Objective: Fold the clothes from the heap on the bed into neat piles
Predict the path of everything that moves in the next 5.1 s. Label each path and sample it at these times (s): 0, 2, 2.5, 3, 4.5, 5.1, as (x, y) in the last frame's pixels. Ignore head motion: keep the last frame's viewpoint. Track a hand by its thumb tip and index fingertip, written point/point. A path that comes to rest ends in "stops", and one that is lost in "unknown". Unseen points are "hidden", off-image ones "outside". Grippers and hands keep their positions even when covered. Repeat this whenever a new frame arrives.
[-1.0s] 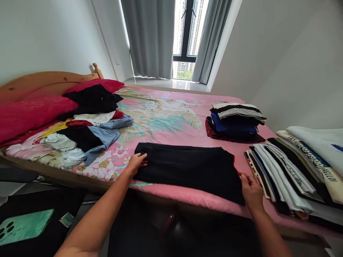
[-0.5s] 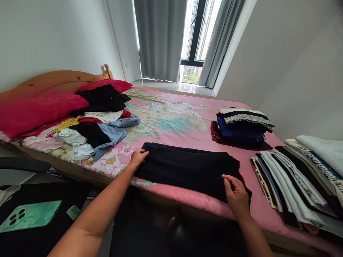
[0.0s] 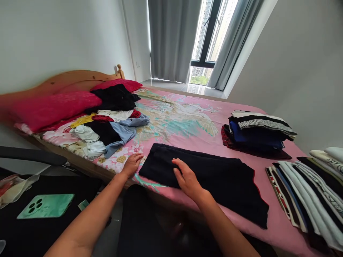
dark cardigan with red trim: (206, 178) (239, 175) (238, 174) (234, 172) (230, 177) (238, 178)
left hand: (141, 159)/(144, 157) (245, 173)/(241, 162) (248, 178)/(245, 165) (249, 181)/(243, 166) (200, 165)/(197, 156) (219, 166)/(222, 166)

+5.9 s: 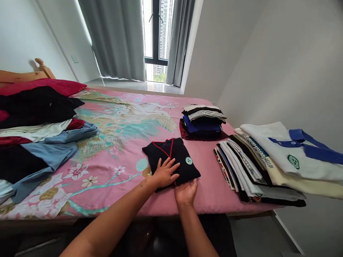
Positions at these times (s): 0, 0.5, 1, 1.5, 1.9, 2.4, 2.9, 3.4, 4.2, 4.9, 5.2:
dark cardigan with red trim: (171, 161) (170, 163) (170, 166) (169, 185) (169, 183) (167, 191) (167, 191) (186, 176) (202, 170) (193, 184) (194, 192)
left hand: (180, 173)/(181, 163) (158, 178)/(155, 179) (160, 180)/(157, 183) (148, 204)/(149, 204) (148, 204)/(141, 212) (145, 197)/(142, 203) (152, 178)/(153, 179) (177, 155)/(178, 150) (181, 167)/(180, 167) unknown
right hand: (195, 175)/(187, 168) (197, 170)/(196, 171) (192, 176)/(193, 177) (192, 205)/(194, 210) (191, 209)/(193, 215) (191, 209)/(198, 221) (189, 176)/(186, 176) (207, 180)/(211, 169) (214, 181)/(214, 178) (213, 185)/(212, 183) (214, 188)/(212, 185)

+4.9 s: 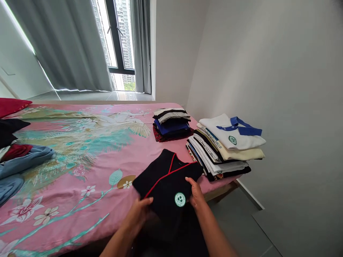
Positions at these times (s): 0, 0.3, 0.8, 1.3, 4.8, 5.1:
dark cardigan with red trim: (168, 182) (169, 189) (174, 154) (175, 157) (176, 168) (176, 168)
right hand: (185, 177)/(185, 176) (186, 180)/(186, 178) (190, 143)/(189, 139) (195, 172)/(197, 172) unknown

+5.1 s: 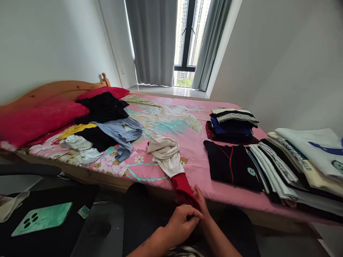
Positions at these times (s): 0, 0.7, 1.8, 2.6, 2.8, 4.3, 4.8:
white T-shirt with red sleeves: (167, 157) (179, 169) (176, 171) (190, 186) (193, 188) hidden (179, 131)
left hand: (199, 218)/(206, 220) (170, 163)/(172, 163) (183, 205)/(186, 206) (153, 166)/(153, 163) (163, 170)/(161, 163) unknown
right hand: (196, 189)/(185, 189) (228, 218)/(222, 210) (183, 204)/(183, 198) (225, 202)/(222, 194) (229, 203)/(225, 195) unknown

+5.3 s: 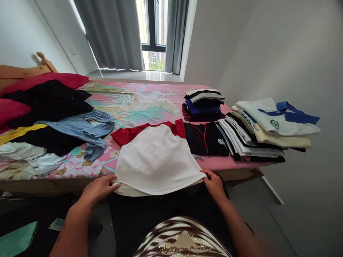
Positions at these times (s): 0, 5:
white T-shirt with red sleeves: (156, 158) (226, 213)
left hand: (120, 184)/(117, 182) (234, 208)/(234, 224)

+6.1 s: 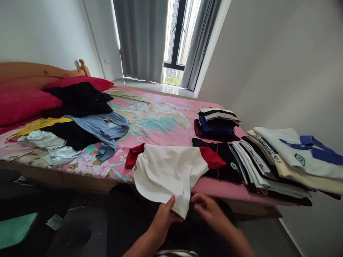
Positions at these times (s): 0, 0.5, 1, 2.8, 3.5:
white T-shirt with red sleeves: (169, 173) (174, 175) (176, 170) (168, 127) (144, 149)
left hand: (176, 195)/(183, 201) (160, 199)/(164, 197) (139, 171)/(142, 170) unknown
right hand: (196, 203)/(192, 199) (197, 206)/(194, 198) (212, 187)/(209, 182) (320, 124)/(297, 114) (147, 199)/(143, 198)

